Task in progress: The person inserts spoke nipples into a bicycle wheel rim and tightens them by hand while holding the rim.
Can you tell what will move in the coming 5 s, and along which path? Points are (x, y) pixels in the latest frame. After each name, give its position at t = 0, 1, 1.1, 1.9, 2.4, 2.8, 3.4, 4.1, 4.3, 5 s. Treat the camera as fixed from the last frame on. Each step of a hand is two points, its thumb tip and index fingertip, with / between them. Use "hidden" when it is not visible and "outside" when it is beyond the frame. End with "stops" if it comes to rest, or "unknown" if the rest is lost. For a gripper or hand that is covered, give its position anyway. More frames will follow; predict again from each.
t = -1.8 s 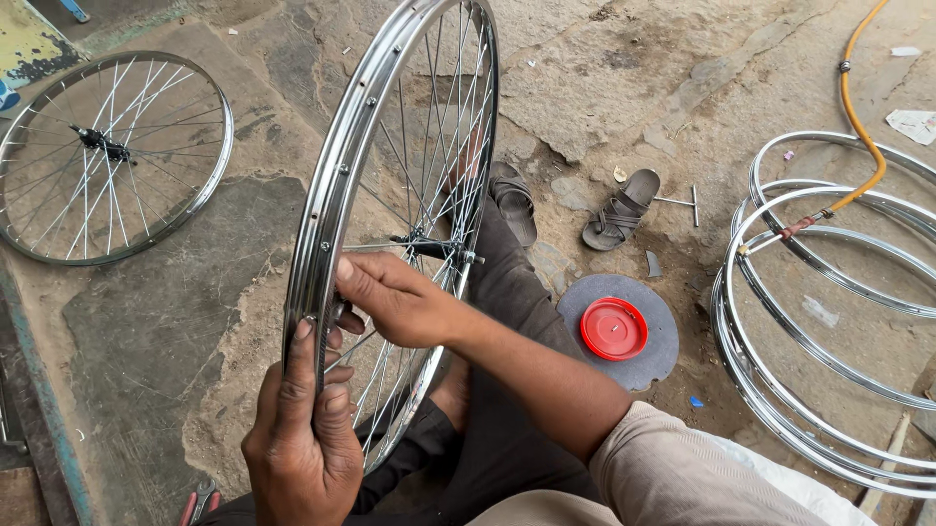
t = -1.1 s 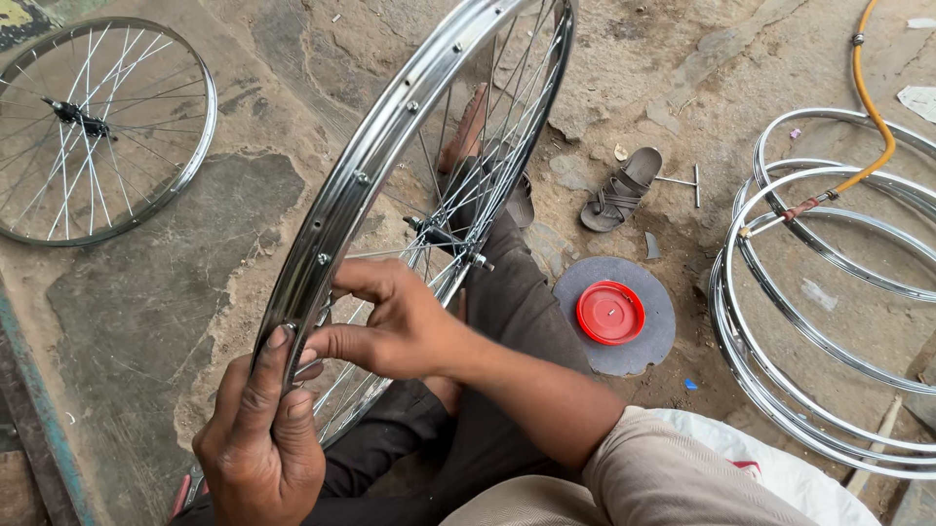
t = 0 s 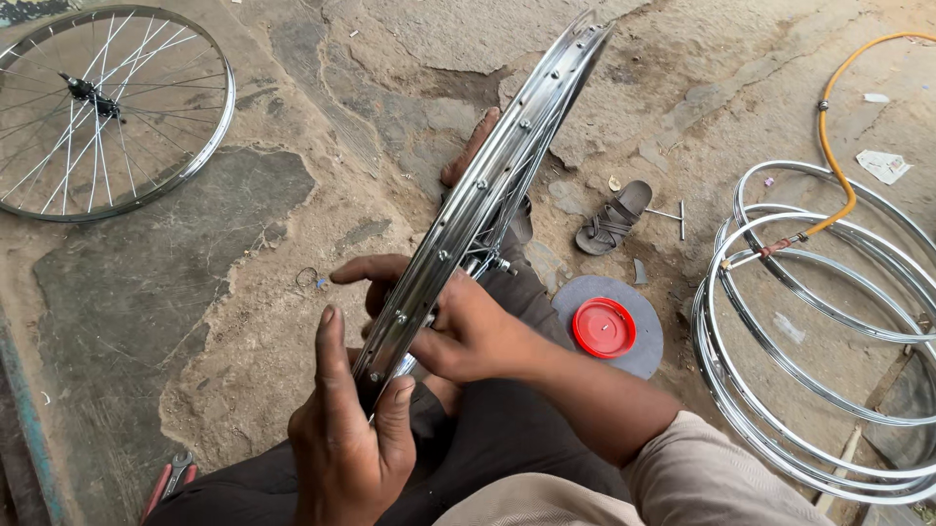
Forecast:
chrome spoked bicycle wheel: (471, 226) (428, 228) (429, 226) (495, 230) (454, 242) (451, 243) (445, 240) (404, 240) (373, 226) (409, 244)
left hand: (400, 376)/(326, 314) (345, 385)/(330, 331) (343, 380)/(330, 326) (417, 381)/(357, 316) (450, 394)/(384, 324) (449, 396)/(389, 322) (312, 417)/(233, 370) (253, 391)/(199, 326) (303, 340)/(229, 292) (411, 385)/(340, 325)
right hand: (382, 311)/(358, 274) (355, 366)/(326, 344) (342, 354)/(322, 320) (408, 324)/(397, 310) (428, 334)/(438, 299) (416, 340)/(394, 275) (350, 363)/(317, 360) (286, 351)/(258, 327) (299, 303)/(287, 265) (454, 288)/(420, 275)

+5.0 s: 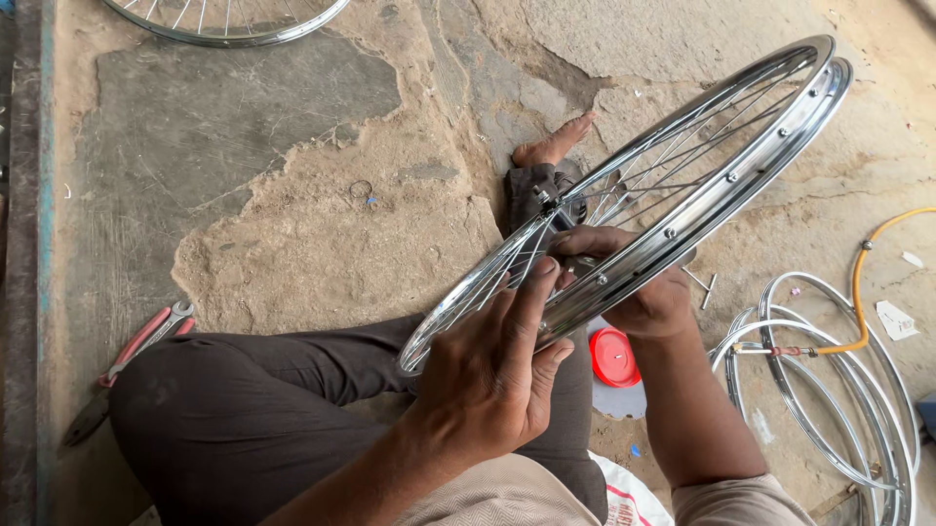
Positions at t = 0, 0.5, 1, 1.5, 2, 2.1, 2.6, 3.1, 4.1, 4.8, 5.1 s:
chrome spoked bicycle wheel: (607, 207) (592, 233) (538, 257) (600, 193) (624, 201) (627, 201) (620, 191) (622, 200) (647, 186) (626, 173) (629, 179)
round metal spoke key: hidden hidden hidden (564, 235) (549, 259) (546, 252) (545, 253) (567, 258) hidden hidden (588, 256)
left hand: (568, 342)/(542, 256) (504, 320)/(493, 255) (504, 329)/(506, 271) (499, 317)/(507, 265) (496, 319)/(503, 264) (497, 319)/(503, 264) (495, 319)/(500, 265) (499, 319)/(513, 270) (584, 309)/(559, 236) (587, 298)/(541, 221) (571, 303)/(528, 232)
right hand: (612, 267)/(565, 240) (550, 272)/(531, 222) (548, 234)/(559, 225) (569, 238)/(569, 224) (565, 253)/(553, 246) (555, 244)/(547, 235) (533, 272)/(558, 228) (557, 286)/(572, 240) (569, 250)/(568, 236) (557, 243)/(583, 218) (549, 274)/(544, 236)

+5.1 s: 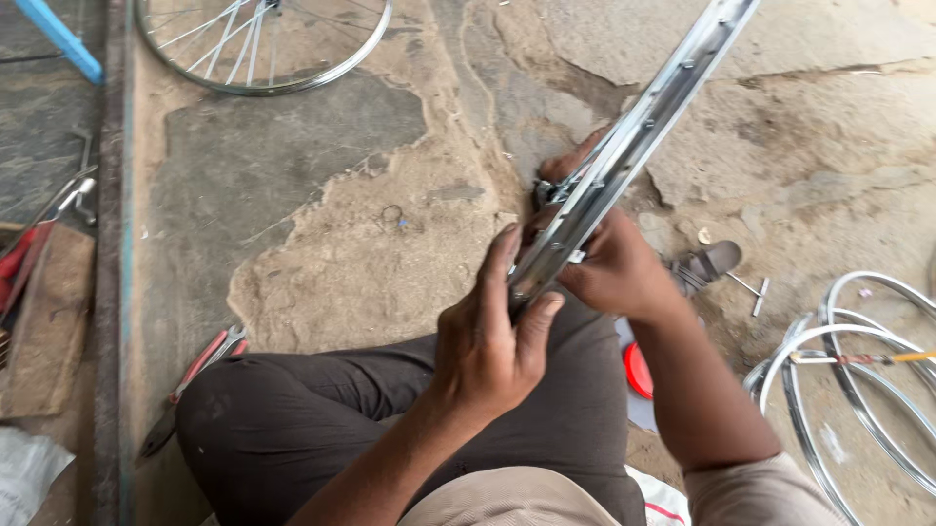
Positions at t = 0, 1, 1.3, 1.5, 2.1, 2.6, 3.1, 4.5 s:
chrome spoked bicycle wheel: (607, 175) (607, 190) (608, 201) (599, 208) (610, 217) (616, 189) (631, 183) (643, 173)
round metal spoke key: (576, 256) (559, 154) (543, 209) (511, 220) (509, 233) (536, 255) hidden hidden
left hand: (552, 298)/(507, 230) (468, 268)/(486, 187) (481, 275)/(481, 203) (474, 277)/(469, 212) (487, 284)/(485, 223) (518, 288)/(522, 227) (572, 308)/(520, 218) (530, 267)/(541, 212)
right hand: (538, 275)/(532, 238) (558, 171)/(551, 145) (539, 227)/(561, 203) (510, 230)/(507, 202) (532, 233)/(526, 188) (529, 265)/(509, 223) (583, 264)/(582, 205) (543, 244)/(520, 202)

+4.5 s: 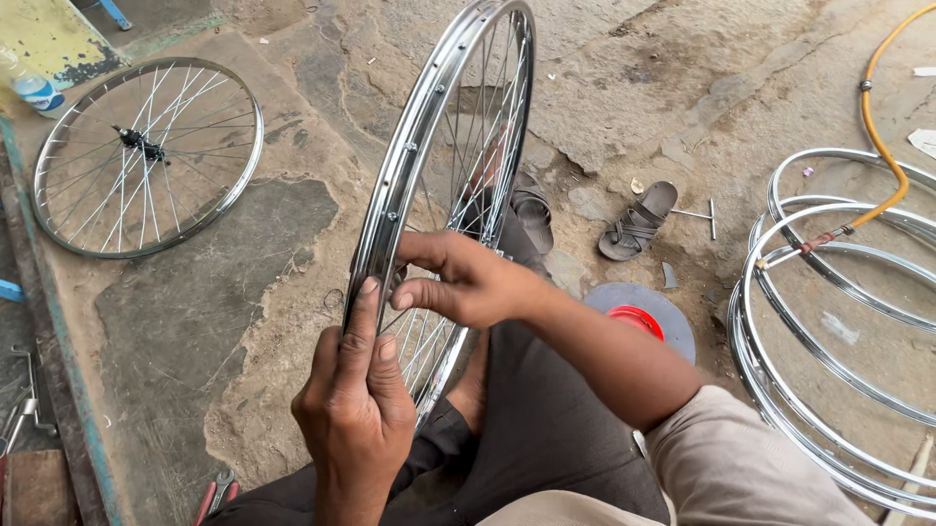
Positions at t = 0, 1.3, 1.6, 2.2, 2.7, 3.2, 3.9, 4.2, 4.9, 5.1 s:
chrome spoked bicycle wheel: (453, 205) (439, 231) (434, 235) (433, 232) (445, 247) (389, 254) (398, 259) (406, 281) (300, 370) (282, 375)
round metal spoke key: hidden (374, 257) (399, 287) (370, 310) (362, 323) hidden hidden hidden hidden (245, 332)
left hand: (391, 335)/(374, 284) (358, 376)/(317, 323) (348, 373)/(324, 322) (345, 372)/(318, 322) (344, 378)/(311, 335) (409, 378)/(330, 338) (376, 379)/(300, 332) (390, 356)/(364, 316) (175, 436)/(139, 372) (121, 461)/(107, 389)
right hand: (396, 308)/(366, 277) (362, 293)/(367, 227) (390, 318)/(391, 258) (341, 301)/(341, 286) (377, 357)/(369, 321) (391, 310)/(378, 261) (410, 286)/(424, 259) (427, 238)/(429, 243) (330, 311)/(316, 313) (274, 330)/(255, 320)

